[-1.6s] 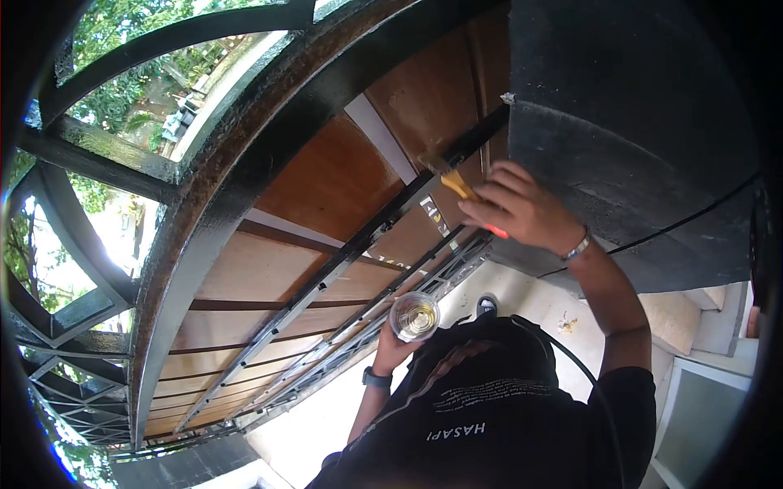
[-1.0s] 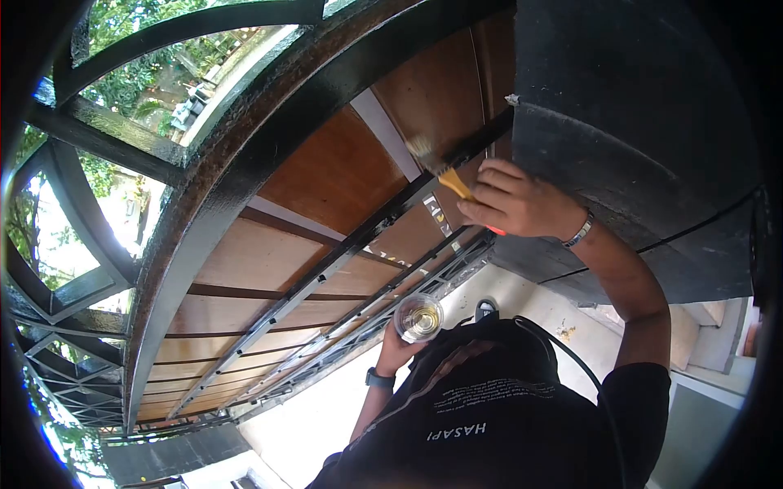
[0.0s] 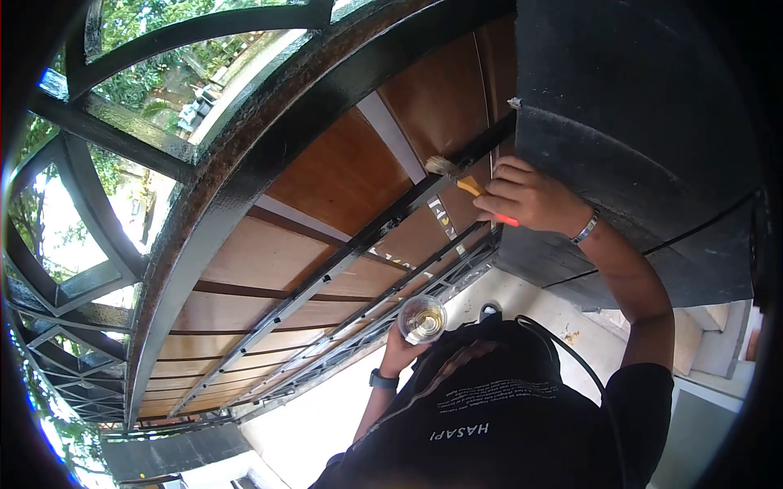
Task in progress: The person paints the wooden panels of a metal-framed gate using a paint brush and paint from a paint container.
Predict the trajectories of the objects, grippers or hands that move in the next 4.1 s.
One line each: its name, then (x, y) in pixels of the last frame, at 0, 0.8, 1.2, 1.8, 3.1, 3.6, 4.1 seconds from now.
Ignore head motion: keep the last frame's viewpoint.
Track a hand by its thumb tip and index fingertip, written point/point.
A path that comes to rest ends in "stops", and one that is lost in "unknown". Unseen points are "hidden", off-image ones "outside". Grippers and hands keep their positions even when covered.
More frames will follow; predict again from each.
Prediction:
paint brush with yellow and red handle: (472, 188) (470, 195) (473, 121) (472, 175) (453, 126) (472, 197) (475, 113)
right hand: (488, 213)/(484, 198) (488, 219)/(474, 205) (484, 158)/(479, 133) (486, 201)/(477, 183) (465, 160)/(459, 141) (487, 217)/(477, 201) (487, 149)/(486, 130)

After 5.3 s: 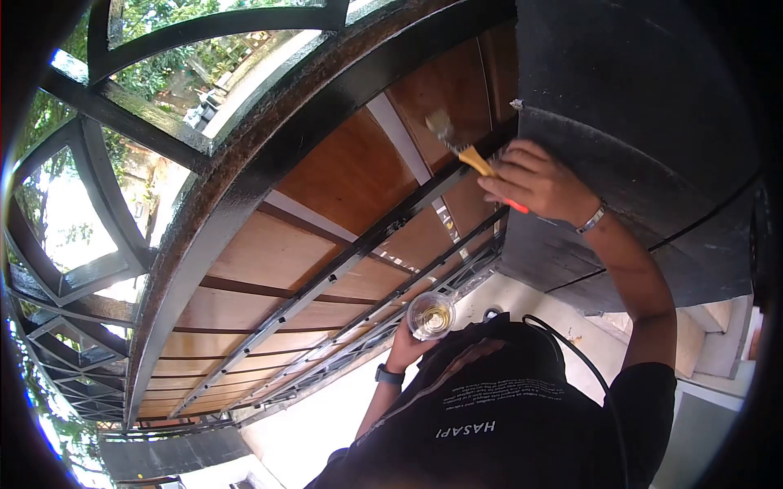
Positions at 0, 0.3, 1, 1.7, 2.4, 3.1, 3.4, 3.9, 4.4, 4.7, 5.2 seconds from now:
paint brush with yellow and red handle: (478, 164) (483, 179) (487, 168) (439, 303) (455, 280) (480, 279) (479, 266) (482, 272) (475, 262) (455, 247) (462, 274)
clear plastic paint cup: (429, 315) (430, 316) (431, 319) (425, 295) (420, 289) (429, 275) (425, 271) (430, 274) (409, 292) (384, 315) (366, 335)
right hand: (496, 194)/(488, 178) (499, 202)/(496, 188) (509, 196)/(498, 183) (461, 318)/(445, 309) (478, 274)/(472, 270) (500, 273)/(493, 270) (508, 256)/(494, 258) (511, 261)/(496, 265) (506, 267)/(492, 265) (482, 261)/(469, 253) (469, 279)/(465, 275)

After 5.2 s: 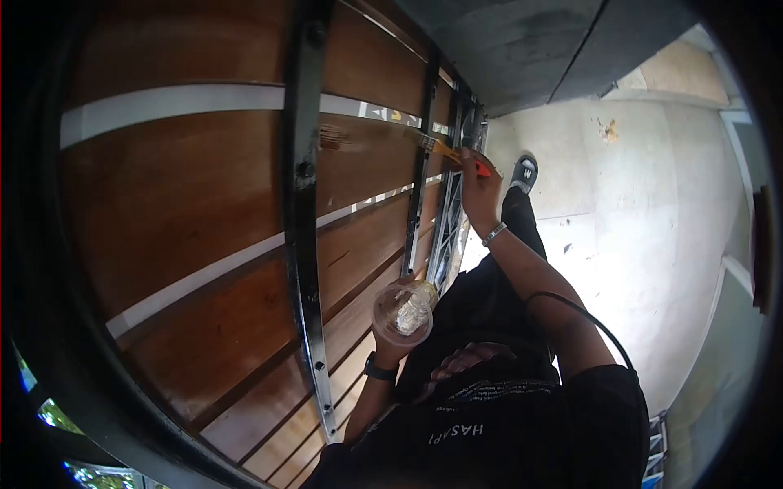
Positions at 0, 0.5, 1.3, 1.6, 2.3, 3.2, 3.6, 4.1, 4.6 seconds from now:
paint brush with yellow and red handle: (448, 152) (392, 154) (394, 138) (429, 144) (382, 177) (391, 154) (391, 181) (384, 186) (444, 183)
clear plastic paint cup: (405, 312) (410, 317) (411, 319) (411, 319) hidden (416, 318) stops
right hand: (460, 152)/(453, 150) (430, 153)/(419, 153) (433, 135)/(415, 137) (450, 143)/(443, 143) (408, 187)/(401, 181) (412, 165)/(407, 157) (415, 187)/(410, 178) (410, 187)/(402, 183) (451, 183)/(447, 182)

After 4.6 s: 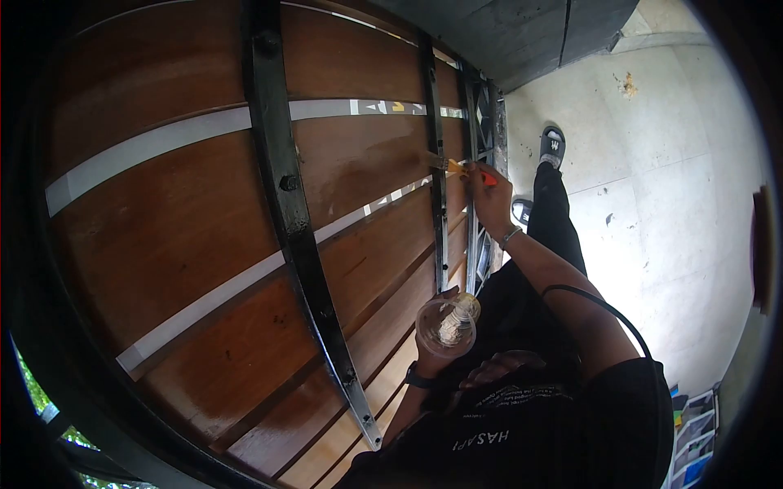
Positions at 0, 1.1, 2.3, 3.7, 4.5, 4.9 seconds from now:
paint brush with yellow and red handle: (459, 169) (379, 226) (401, 212) (490, 162) (368, 209) (434, 182)
clear plastic paint cup: (448, 325) (430, 327) (429, 324) (402, 347) (439, 352) (454, 381)
left hand: (475, 333)/(451, 293) (457, 336)/(431, 302) (453, 330)/(423, 306) (428, 358)/(389, 332) (469, 358)/(429, 334) (484, 386)/(438, 366)
right hand: (465, 167)/(462, 167) (409, 221)/(397, 216) (433, 228)/(418, 220) (527, 159)/(520, 147) (398, 195)/(386, 189) (448, 179)/(445, 173)

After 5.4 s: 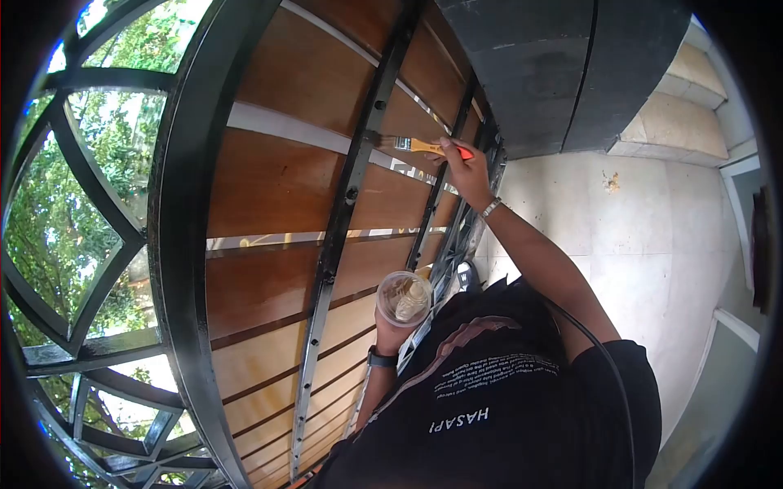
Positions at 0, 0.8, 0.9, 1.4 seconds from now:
paint brush with yellow and red handle: (421, 147) (429, 159) (423, 150) (452, 155)
clear plastic paint cup: (405, 298) (373, 294) (375, 292) (375, 285)
left hand: (427, 313)/(402, 278) (394, 308)/(377, 275) (395, 306)/(379, 274) (398, 299)/(380, 267)
right hand: (442, 143)/(433, 146) (441, 157)/(444, 159) (440, 148)/(439, 150) (465, 153)/(460, 154)

